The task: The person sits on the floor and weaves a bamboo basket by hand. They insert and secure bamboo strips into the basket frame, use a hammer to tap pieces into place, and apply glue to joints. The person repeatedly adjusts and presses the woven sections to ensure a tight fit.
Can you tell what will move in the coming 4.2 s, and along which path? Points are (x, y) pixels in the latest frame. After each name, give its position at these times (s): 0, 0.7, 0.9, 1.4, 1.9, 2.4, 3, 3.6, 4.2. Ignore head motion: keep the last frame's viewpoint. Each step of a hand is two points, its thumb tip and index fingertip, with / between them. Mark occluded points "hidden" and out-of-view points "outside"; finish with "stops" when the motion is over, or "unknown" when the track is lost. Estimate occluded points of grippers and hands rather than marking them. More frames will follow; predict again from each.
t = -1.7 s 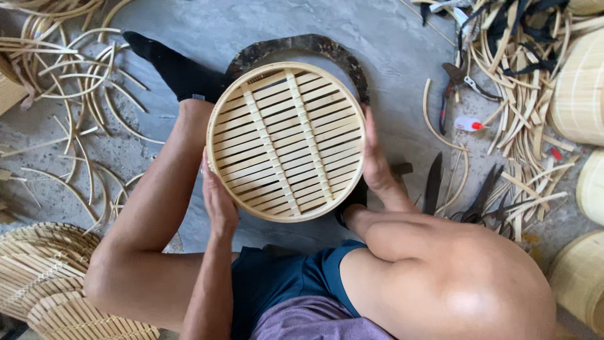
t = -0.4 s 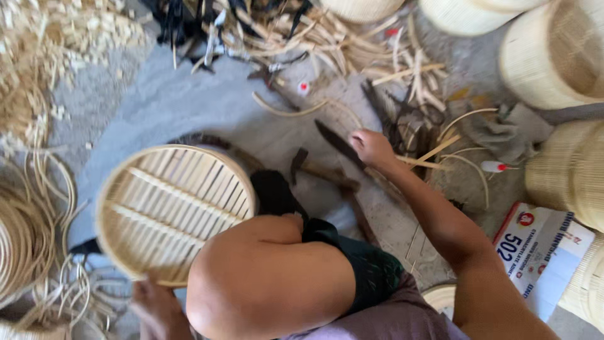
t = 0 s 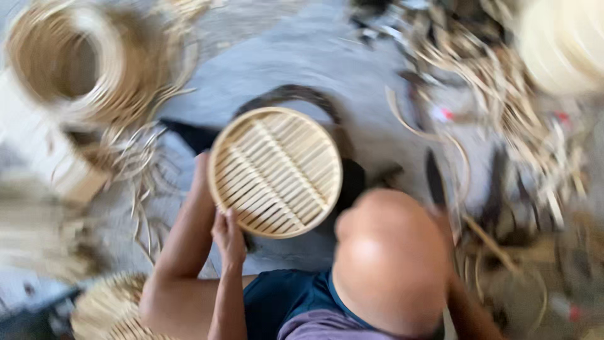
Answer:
round bamboo steamer basket with slatted base: (276, 172) (279, 161) (281, 160) (282, 163) (290, 157) (288, 158) (283, 157) (271, 148) (244, 162)
long flat rusty metal bar: (399, 253) (372, 190) (361, 164) (327, 135) (381, 136) (402, 150) (395, 149) (393, 149) (390, 150)
left hand: (229, 212)/(234, 207) (229, 207)/(231, 203) (231, 207)/(234, 207) (232, 211)/(234, 210) (235, 209)/(238, 208) (215, 209)/(229, 207) (217, 210)/(230, 202) (207, 194)/(219, 182) (170, 211)/(187, 196)
right hand: (396, 215)/(406, 202) (326, 241)/(324, 226) (324, 231)/(321, 220) (322, 200)/(318, 197) (383, 153)/(384, 138) (414, 186)/(416, 165) (390, 159)/(389, 144) (347, 132)/(341, 122) (383, 206)/(383, 192)

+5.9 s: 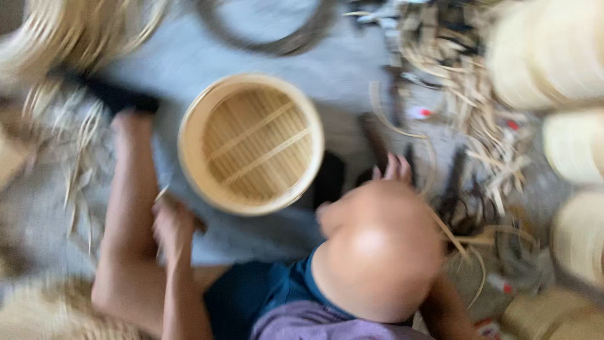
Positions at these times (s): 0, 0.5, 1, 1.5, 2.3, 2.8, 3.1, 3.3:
round bamboo steamer basket with slatted base: (251, 144) (251, 144) (251, 144) (251, 144) (251, 144) (252, 127) (208, 122) (232, 137)
long flat rusty metal bar: (376, 146) (385, 153) (356, 128) (325, 108) (376, 146) stops
short wooden block: (181, 210) (195, 148) (281, 101) (286, 93) (200, 200) (192, 206) hidden hidden
left hand: (182, 206)/(174, 204) (199, 144)/(194, 142) (282, 99)/(281, 88) (288, 97)/(283, 83) (192, 183)/(175, 178) (279, 195)/(270, 192) (175, 182)/(189, 173) (174, 184)/(194, 166)
right hand: (375, 166)/(388, 150) (376, 183)/(386, 168) (352, 181)/(352, 160) (296, 111)/(293, 95) (320, 215)/(310, 202) (348, 148)/(346, 137) (361, 146)/(360, 138) (373, 168)/(373, 157)

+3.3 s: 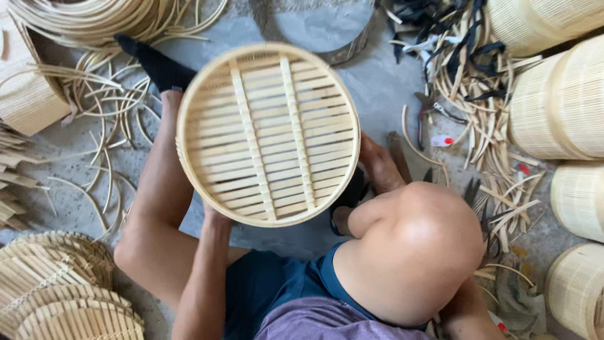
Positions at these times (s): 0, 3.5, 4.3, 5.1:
round bamboo steamer basket with slatted base: (269, 134) outside hidden hidden
dark worn support ring: (313, 14) (313, 14) (313, 14) (236, 26)
left hand: (205, 167)/(225, 155) (317, 187)/(312, 183) (290, 57)/(293, 58) (159, 50)/(168, 52)
right hand: (391, 189)/(392, 179) (529, 283)/(537, 280) (401, 208)/(387, 188) (277, 170)/(266, 146)

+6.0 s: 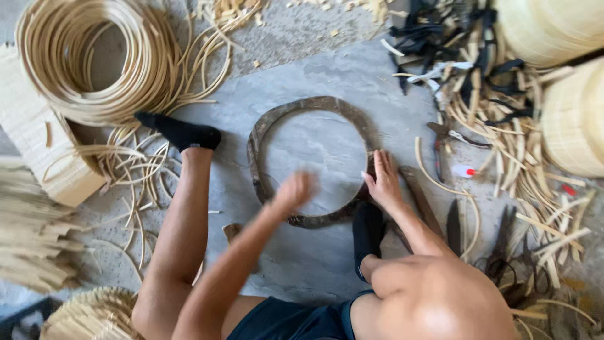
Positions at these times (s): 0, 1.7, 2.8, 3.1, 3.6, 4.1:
dark worn support ring: (315, 161) (295, 161) stops
open cylindrical woven bamboo frame: hidden (335, 160) (303, 168) (301, 164) (303, 168) (304, 170)
left hand: (316, 174)/(317, 158) (260, 168)/(258, 140) (251, 133)/(247, 121) (234, 160)/(232, 148) (228, 185)/(229, 169) (230, 184)/(239, 168)
right hand: (360, 172)/(378, 146) (397, 100)/(387, 86) (323, 130)/(324, 124) (357, 125)/(368, 103) (374, 159)/(381, 135) (370, 162)/(368, 147)

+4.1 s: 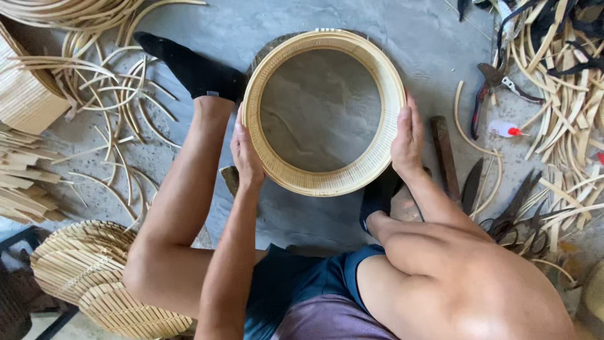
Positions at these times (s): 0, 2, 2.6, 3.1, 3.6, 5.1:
open cylindrical woven bamboo frame: (324, 112) (336, 124) stops
round slatted bamboo mat: (134, 310) (134, 310) (116, 303) (33, 270) (279, 127) (323, 137)
left hand: (236, 124)/(244, 103) (166, 305)/(171, 302) (154, 309)/(158, 305) (90, 309)/(96, 307) (177, 139)/(187, 133) (252, 130)/(247, 135)

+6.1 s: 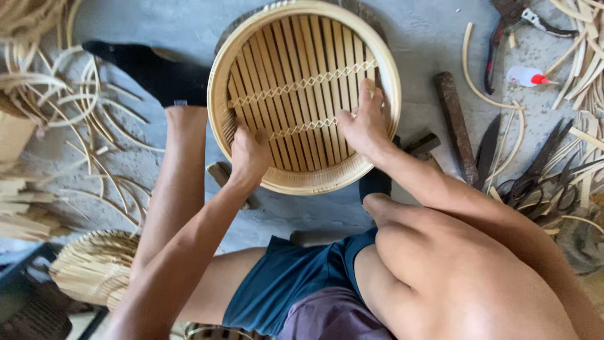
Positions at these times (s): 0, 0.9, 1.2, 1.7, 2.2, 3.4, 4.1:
round slatted bamboo mat: (302, 94) (308, 87) (307, 85) (305, 88) (306, 91) (309, 84) (305, 87)
left hand: (262, 130)/(250, 120) (275, 113)/(240, 97) (313, 140)/(293, 108) (274, 115)/(234, 91) (270, 112)/(236, 86) (298, 117)/(277, 83) (278, 114)/(280, 86)
right hand: (342, 115)/(367, 79) (346, 112)/(374, 72) (333, 127)/(346, 80) (343, 105)/(373, 64) (339, 109)/(366, 72) (342, 113)/(360, 73) (338, 134)/(338, 131)

